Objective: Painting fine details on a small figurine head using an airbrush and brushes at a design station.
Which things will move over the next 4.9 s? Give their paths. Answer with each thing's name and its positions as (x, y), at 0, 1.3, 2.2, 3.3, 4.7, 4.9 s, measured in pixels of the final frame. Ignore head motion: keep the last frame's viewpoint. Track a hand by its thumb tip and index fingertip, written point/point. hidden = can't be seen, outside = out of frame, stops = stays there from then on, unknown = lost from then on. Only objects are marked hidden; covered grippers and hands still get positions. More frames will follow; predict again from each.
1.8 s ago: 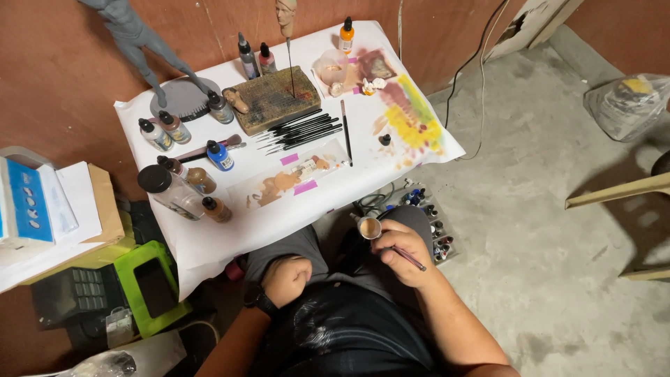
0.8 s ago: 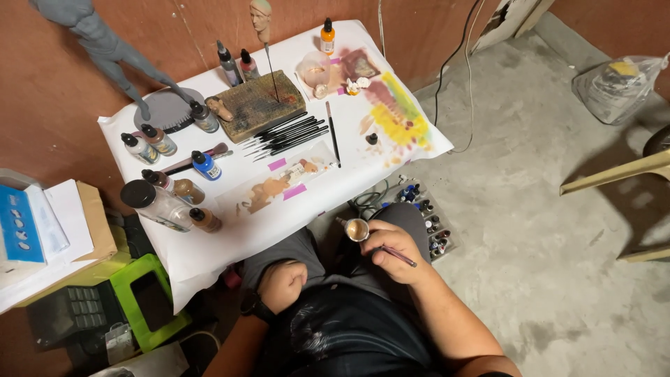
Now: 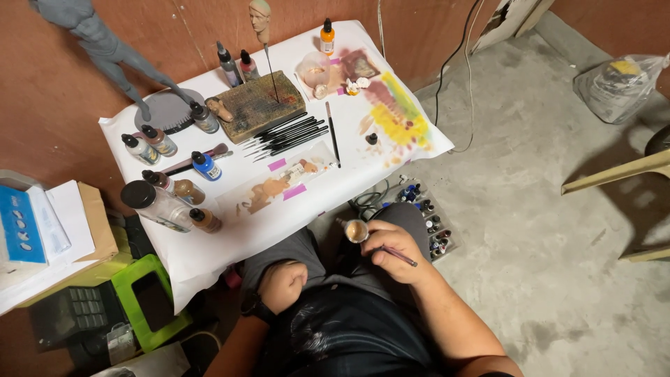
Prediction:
airbrush with red handle: (373, 241) (378, 237) (395, 70) (370, 45) (345, 57) (339, 60)
right hand: (374, 257)/(363, 254) (380, 253)/(369, 251) (391, 78)/(397, 75) (369, 50)/(364, 42) (353, 63)/(346, 52) (356, 73)/(348, 64)

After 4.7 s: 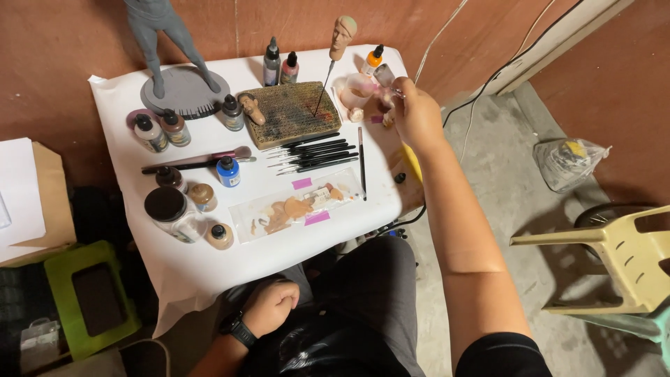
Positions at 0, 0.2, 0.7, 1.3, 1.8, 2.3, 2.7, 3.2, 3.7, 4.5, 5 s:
airbrush with red handle: (394, 92) (385, 92) (388, 86) (417, 83) (402, 94) (400, 97) (403, 98) (404, 103) (470, 133) (447, 129) (449, 147)
right hand: (400, 100)/(397, 87) (398, 109)/(394, 99) (402, 103)/(385, 88) (414, 83)/(417, 74) (398, 95)/(403, 94) (397, 98)/(394, 88) (397, 98)/(401, 95) (399, 103)/(403, 105) (465, 133)/(464, 125) (443, 130)/(444, 128) (445, 148)/(446, 144)

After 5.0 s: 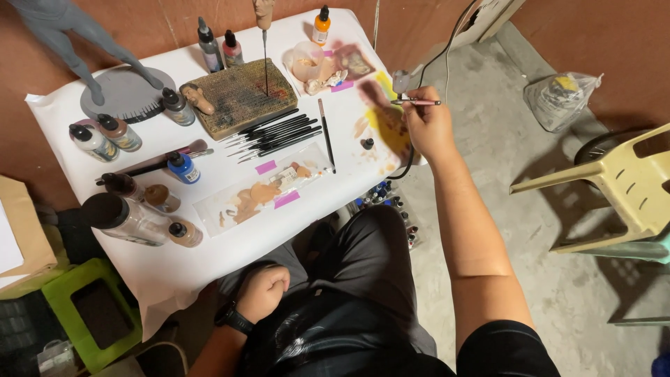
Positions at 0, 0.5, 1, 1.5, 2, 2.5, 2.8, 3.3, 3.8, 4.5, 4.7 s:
airbrush with red handle: (412, 102) (420, 118) (410, 106) (400, 88) (401, 90) (402, 113) (402, 115) (402, 114) (405, 118) (414, 133) (417, 138)
right hand: (408, 104)/(409, 99) (415, 122)/(416, 117) (406, 110)/(409, 104) (396, 93)/(396, 91) (397, 94)/(393, 85) (400, 119)/(400, 107) (400, 120)/(401, 110) (401, 120)/(401, 110) (400, 123)/(401, 115) (409, 137)/(410, 130) (415, 144)/(415, 135)

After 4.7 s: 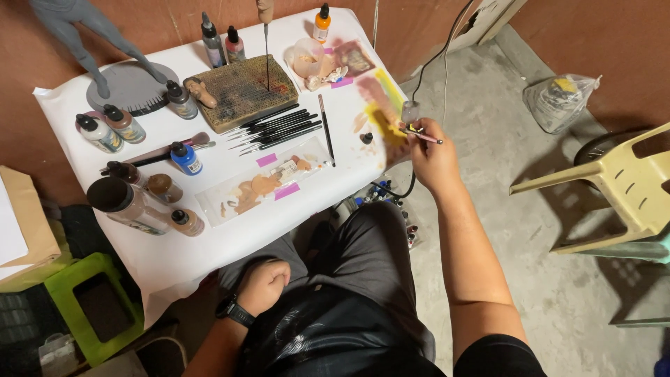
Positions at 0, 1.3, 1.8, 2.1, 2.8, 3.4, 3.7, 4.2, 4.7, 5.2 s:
airbrush with red handle: (417, 132) (431, 134) (428, 134) (430, 137) (419, 188) (459, 172) (462, 166) (466, 158) stops
right hand: (414, 138)/(415, 129) (426, 140)/(428, 132) (423, 138)/(425, 131) (424, 139)/(428, 132) (412, 188)/(408, 183) (455, 172)/(459, 167) (458, 164)/(464, 161) (463, 157)/(467, 154) stops

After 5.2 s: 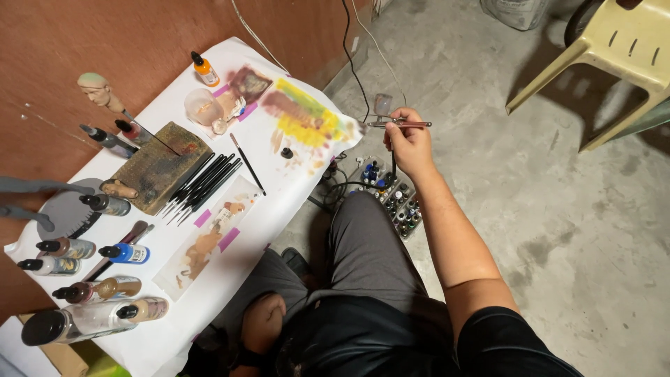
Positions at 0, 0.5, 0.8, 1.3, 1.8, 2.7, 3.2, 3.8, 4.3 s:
airbrush with red handle: (394, 124) (398, 128) (401, 131) (400, 150) (384, 162) (378, 162) (375, 159) (371, 175) (353, 211)
left hand: (275, 313)/(279, 317) (276, 311)/(280, 316) (276, 312)/(280, 316) (278, 310)/(281, 314) (278, 311)/(281, 315) (283, 304)/(278, 313) (277, 318)/(279, 321) (142, 311)/(131, 312) (161, 304)/(128, 312)
right hand: (389, 124)/(393, 119) (392, 128)/(396, 123) (396, 130)/(400, 126) (394, 152)/(396, 140) (378, 162)/(381, 157) (371, 164)/(369, 156) (372, 162)/(377, 152) (368, 181)/(359, 168) (343, 211)/(336, 207)

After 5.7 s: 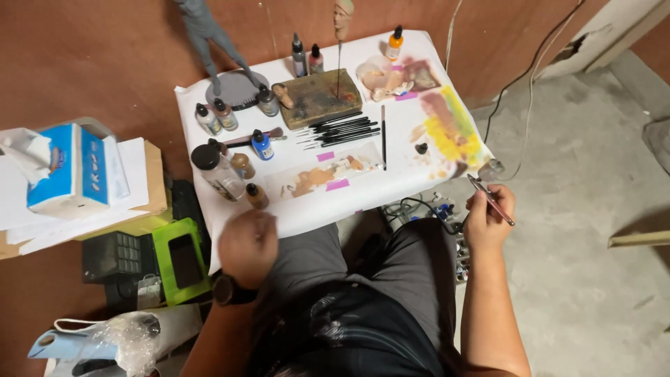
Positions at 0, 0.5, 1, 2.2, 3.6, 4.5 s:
airbrush with red handle: (488, 195) (483, 207) (499, 221) (460, 223) (420, 231) (414, 239)
white tissue: (24, 151) (24, 151) (24, 151) (220, 256) (428, 218) (418, 219)
left hand: (275, 210)/(266, 210) (378, 104)/(377, 106) (358, 259)/(355, 243) (170, 226)/(220, 224) (408, 235)/(419, 210) (392, 215)/(396, 216)
right hand: (483, 192)/(490, 189) (474, 205)/(482, 196) (489, 217)/(498, 209) (449, 219)/(440, 208) (419, 239)/(408, 234) (404, 237)/(398, 242)

